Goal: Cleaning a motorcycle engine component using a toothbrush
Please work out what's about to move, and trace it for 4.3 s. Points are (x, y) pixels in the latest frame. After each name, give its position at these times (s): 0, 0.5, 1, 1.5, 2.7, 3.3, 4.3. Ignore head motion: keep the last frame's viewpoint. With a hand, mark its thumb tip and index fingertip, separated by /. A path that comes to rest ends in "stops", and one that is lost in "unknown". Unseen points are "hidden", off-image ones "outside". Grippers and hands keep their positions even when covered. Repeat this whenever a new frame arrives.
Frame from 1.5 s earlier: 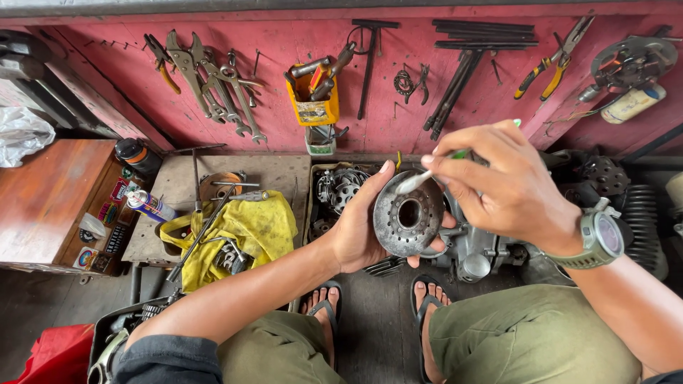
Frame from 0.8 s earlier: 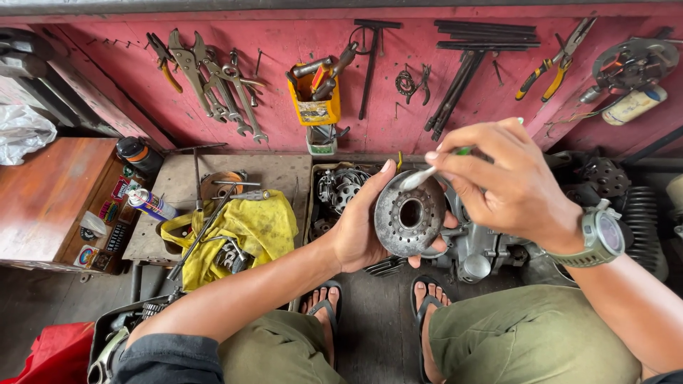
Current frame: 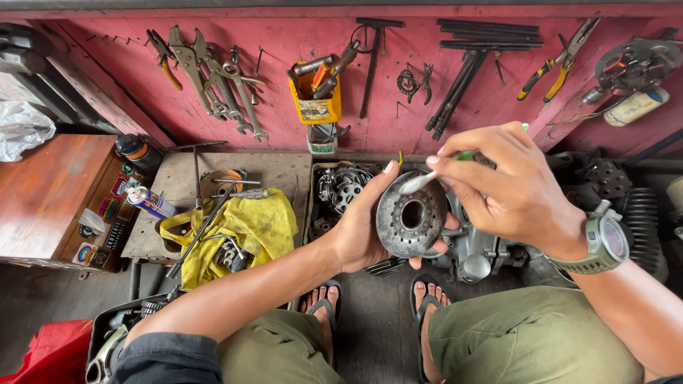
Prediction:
white and green toothbrush: (464, 158) (467, 150) (458, 161) (470, 146) stops
left hand: (396, 163)/(453, 198) (395, 164)/(454, 192) (398, 167)/(453, 201) (401, 191)/(450, 208) (406, 187)/(447, 201) (408, 186)/(447, 205) (410, 183)/(451, 197)
right hand: (447, 170)/(435, 166) (452, 161)/(436, 161) (440, 176)/(430, 171) (454, 158)/(440, 155) (456, 160)/(441, 158) (455, 152)/(445, 151) (453, 157)/(441, 153)

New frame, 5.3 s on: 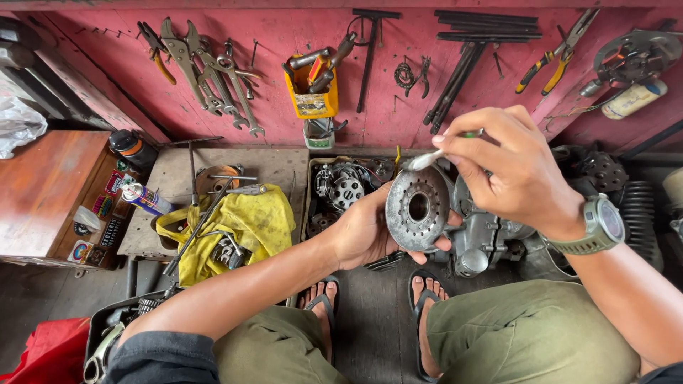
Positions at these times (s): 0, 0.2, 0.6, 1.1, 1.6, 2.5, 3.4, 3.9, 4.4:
white and green toothbrush: (470, 135) (452, 158) (462, 146) (459, 150) (461, 147) (459, 151) (462, 145) (457, 151) (458, 145)
left hand: (411, 181)/(452, 192) (410, 178)/(452, 201) (411, 179)/(455, 199) (409, 177)/(454, 199) (408, 177)/(452, 202) (408, 176)/(454, 207) (409, 181)/(450, 204) stops
right hand: (450, 148)/(440, 148) (438, 169)/(423, 166) (449, 157)/(433, 155) (445, 164)/(429, 157) (448, 160)/(432, 156) (445, 164)/(429, 159) (451, 157)/(434, 153) (445, 163)/(429, 159) (448, 158)/(432, 153)

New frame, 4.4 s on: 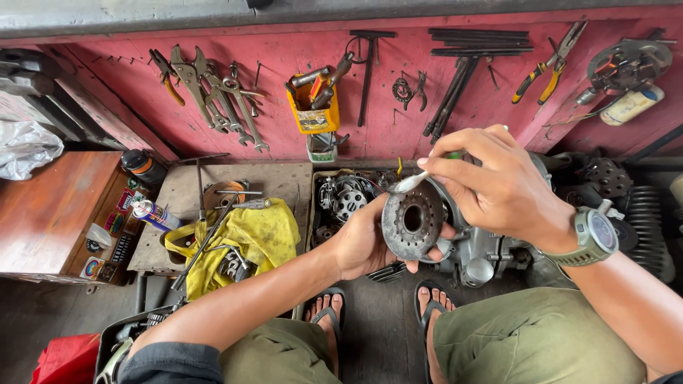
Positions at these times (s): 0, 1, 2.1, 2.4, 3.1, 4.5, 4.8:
round metal clutch hub: (412, 220) (413, 220) (410, 215) (409, 210) (394, 210) stops
white and green toothbrush: (451, 158) (453, 156) (449, 159) (456, 158) (473, 166) (445, 187) (440, 195)
left hand: (405, 189)/(448, 211) (406, 193)/(447, 211) (394, 185)/(439, 195) (398, 183)/(441, 198) (378, 182)/(433, 201) (381, 184)/(418, 212) (382, 179)/(411, 212)
right hand: (443, 170)/(426, 166) (444, 169)/(426, 166) (436, 171)/(422, 169) (441, 170)/(428, 167) (444, 174)/(434, 168) (426, 206)/(398, 200) (430, 210)/(398, 213)

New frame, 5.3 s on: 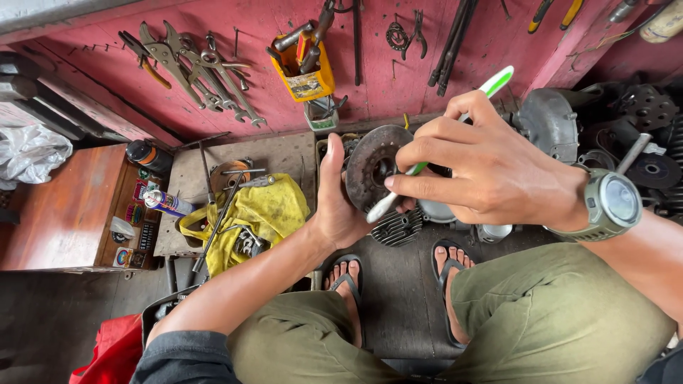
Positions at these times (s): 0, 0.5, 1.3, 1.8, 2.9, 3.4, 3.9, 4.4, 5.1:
round metal clutch hub: (382, 171) (380, 170) (381, 173) (373, 172) (369, 170) (370, 170) (367, 169) stops
white and green toothbrush: (438, 147) (434, 150) (434, 144) (445, 133) (450, 116) (445, 116) (453, 112) (444, 119) (441, 124)
left hand: (330, 136)/(410, 157) (342, 138)/(409, 160) (342, 140)/(408, 159) (330, 139)/(406, 149) (322, 139)/(397, 140) (326, 139)/(398, 138) (322, 136)/(395, 138) (320, 136)/(395, 137) (318, 136)/(387, 139)
right hand: (433, 161)/(393, 180) (418, 176)/(384, 181) (423, 168)/(392, 182) (443, 155)/(402, 170) (446, 147)/(409, 159) (436, 151)/(404, 157) (438, 142)/(401, 149) (444, 144)/(399, 159) (441, 145)/(399, 159)

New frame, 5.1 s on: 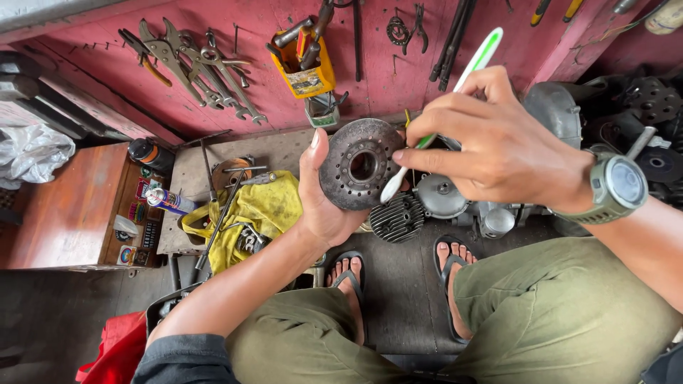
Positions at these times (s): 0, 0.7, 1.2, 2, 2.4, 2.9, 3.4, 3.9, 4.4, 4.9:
round metal clutch hub: (362, 164) (362, 162) (359, 161) (361, 161) (358, 159) (358, 161) (357, 159) (342, 155) (317, 155) (310, 162)
white and green toothbrush: (441, 117) (444, 110) (455, 98) (442, 104) (449, 96) (441, 106) (444, 102) (444, 63) (349, 34) (381, 130)
left hand: (317, 131)/(387, 134) (316, 128)/(389, 135) (313, 129)/(390, 134) (315, 128)/(388, 133) (312, 128)/(387, 134) (311, 127)/(385, 131) (311, 128)/(384, 129) (295, 124)/(365, 127) (275, 129)/(332, 134) (273, 144)/(331, 146)
right hand: (441, 139)/(399, 153) (439, 135)/(399, 147) (439, 124)/(406, 133) (444, 130)/(405, 135) (445, 119)/(418, 130) (441, 131)/(412, 143) (438, 129)/(414, 137) (434, 87)/(410, 101) (326, 48)/(324, 49) (369, 141)/(361, 137)

